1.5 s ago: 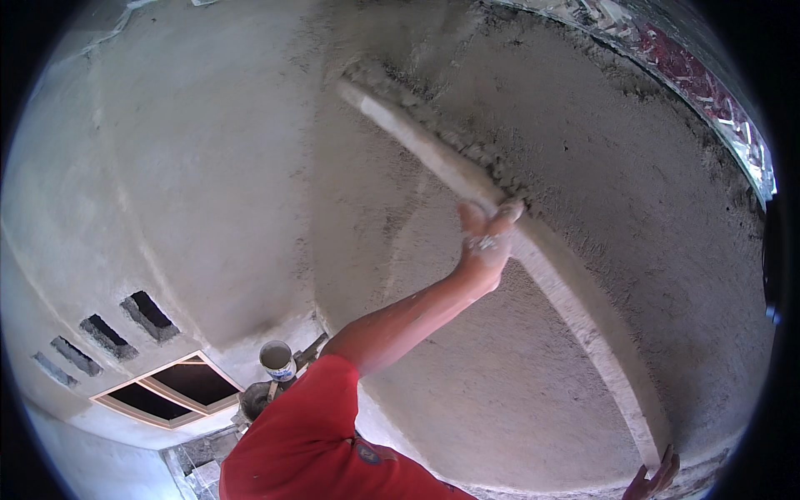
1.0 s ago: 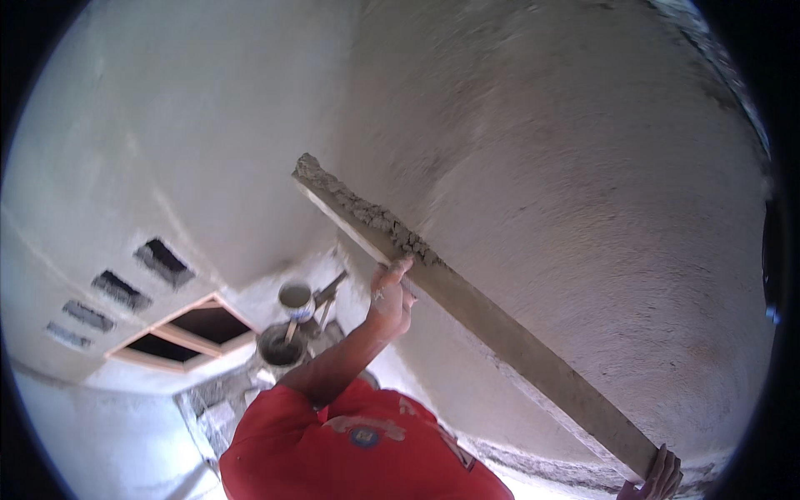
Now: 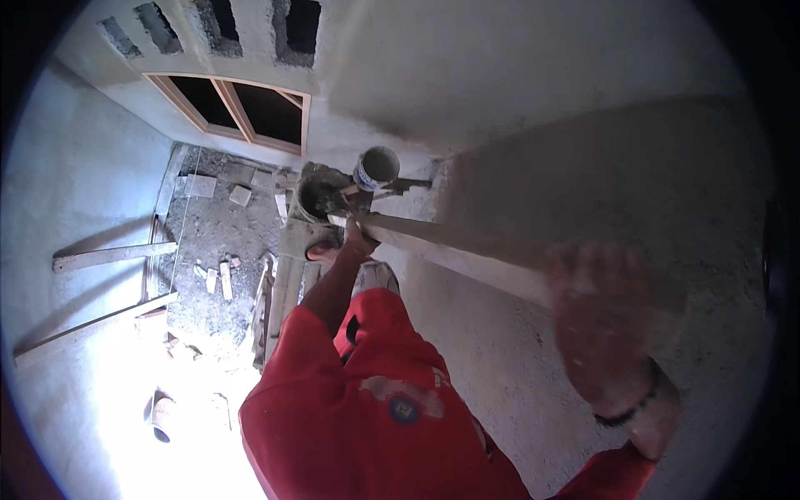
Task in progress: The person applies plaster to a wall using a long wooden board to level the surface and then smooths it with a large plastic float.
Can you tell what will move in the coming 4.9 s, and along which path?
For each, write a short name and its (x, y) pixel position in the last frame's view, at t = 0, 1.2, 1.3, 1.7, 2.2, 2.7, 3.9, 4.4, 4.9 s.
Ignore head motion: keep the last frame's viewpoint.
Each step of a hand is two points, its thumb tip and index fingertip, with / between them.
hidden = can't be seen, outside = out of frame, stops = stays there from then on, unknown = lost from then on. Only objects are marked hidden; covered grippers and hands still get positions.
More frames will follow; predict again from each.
long wooden screed board: (456, 250) (634, 336) (637, 333) (681, 329) (714, 346) (719, 364) (714, 446) (693, 483) (677, 471)
left hand: (356, 213)/(371, 212) (648, 242)/(640, 234) (650, 242)/(642, 233) (702, 246)/(688, 234) (747, 258)/(732, 239) (761, 277)/(745, 244) unknown
right hand: (606, 357)/(612, 325) outside (565, 499)/(579, 499) outside outside outside unknown

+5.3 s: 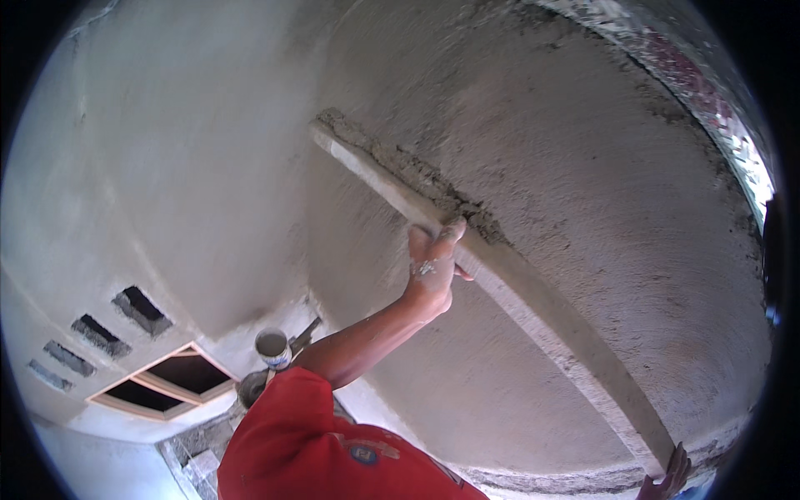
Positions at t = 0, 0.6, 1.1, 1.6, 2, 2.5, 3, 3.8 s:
long wooden screed board: (519, 287) (394, 368) (321, 378) (329, 363) (411, 349) (473, 217) (505, 144) (545, 91)
left hand: (458, 221)/(447, 231) (327, 330)/(336, 328) (269, 380)/(278, 367) (275, 386)/(286, 381) (316, 324)/(324, 321) (416, 159)/(407, 165) (439, 78)/(421, 91) (455, 12)/(422, 30)
right hand: (655, 465)/(680, 444) (621, 452)/(649, 407) (404, 396)/(383, 345) (355, 332)/(318, 320) (600, 386)/(596, 353) (634, 383)/(656, 357) (657, 351)/(684, 331) (690, 340)/(711, 314)

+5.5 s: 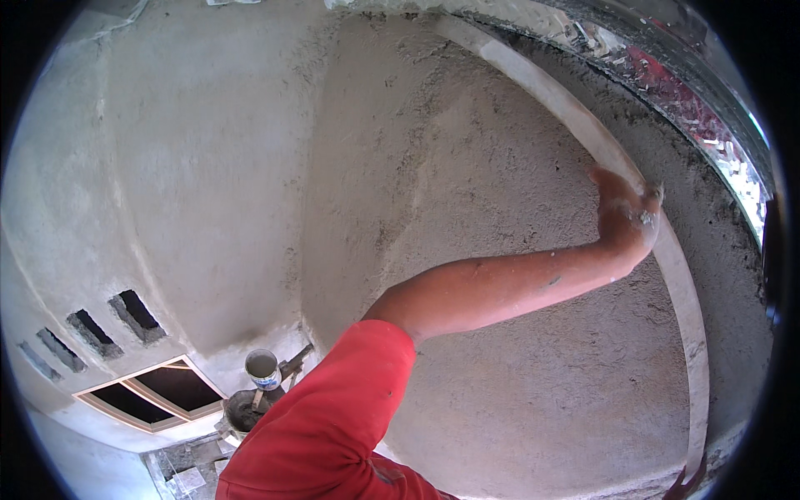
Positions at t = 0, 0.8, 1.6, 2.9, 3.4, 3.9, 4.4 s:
long wooden screed board: (662, 237) (467, 330) (307, 380) (344, 434) (317, 427) (347, 443) (347, 435)
left hand: (649, 186)/(597, 170) (409, 281)/(407, 276) (263, 377)/(274, 375) (270, 411)/(280, 417) (266, 424)/(284, 417) (299, 423)/(302, 429) (307, 417)/(315, 418)

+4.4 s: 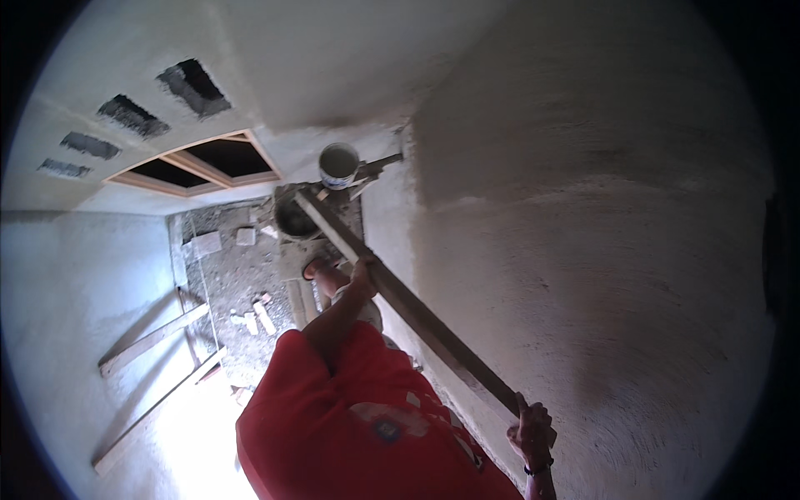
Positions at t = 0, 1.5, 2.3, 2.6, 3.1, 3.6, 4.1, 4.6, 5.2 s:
long wooden screed board: (412, 310) (403, 292) (462, 291) (488, 331) outside (407, 478) (419, 447) (422, 442) (389, 444)
large plastic plastering float: hidden hidden hidden (393, 413) (393, 413) (393, 413) (393, 413) (393, 413) (368, 390)
left hand: (372, 256)/(379, 259) (396, 263)/(400, 266) (457, 378)/(475, 352) (440, 398)/(481, 381) (401, 311)/(418, 303) (390, 224)/(394, 218) (391, 236)/(394, 225) (348, 223)/(353, 215) (342, 179)/(341, 174)
right hand: (517, 428)/(522, 397) (463, 442)/(486, 422) (495, 357)/(543, 333) (498, 394)/(537, 394) (456, 497)/outside (412, 474)/(410, 486) (416, 449)/(419, 460) (426, 446)/(427, 461) (340, 369)/(342, 375)

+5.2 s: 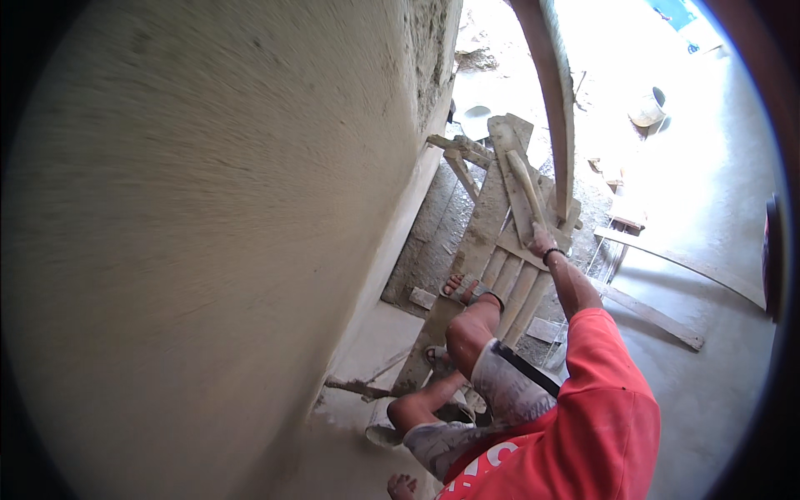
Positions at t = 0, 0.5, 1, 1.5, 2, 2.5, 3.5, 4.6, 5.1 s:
large plastic plastering float: (519, 179) (511, 177) (381, 349) outside outside hidden outside hidden outside
left hand: (399, 473)/(396, 470) (408, 433)/(404, 429) (406, 441)/(396, 436) outside outside unknown
right hand: (532, 241)/(534, 225) (485, 209)/(491, 190) (408, 370)/(387, 348) outside outside outside outside unknown

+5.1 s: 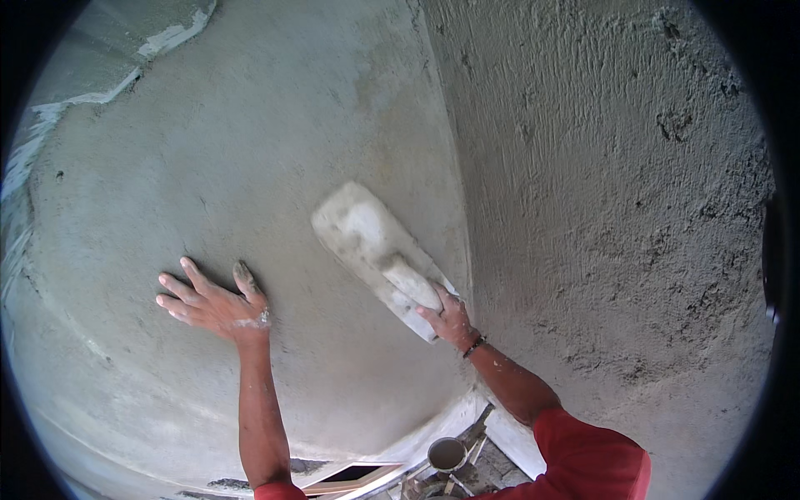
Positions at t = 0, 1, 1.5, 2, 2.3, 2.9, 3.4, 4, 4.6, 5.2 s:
large plastic plastering float: (385, 260) (415, 194) (423, 148) (420, 196) (420, 137) (405, 119) (408, 205) (420, 162) (418, 141) (520, 193)
right hand: (416, 309)/(430, 278) (432, 246)/(448, 225) (432, 185)/(449, 184) (427, 246)/(442, 233) (427, 169)/(442, 173) (406, 142)/(429, 135) (419, 253)/(436, 225) (431, 204)/(450, 195) (423, 176)/(442, 170) (479, 279)/(513, 248)

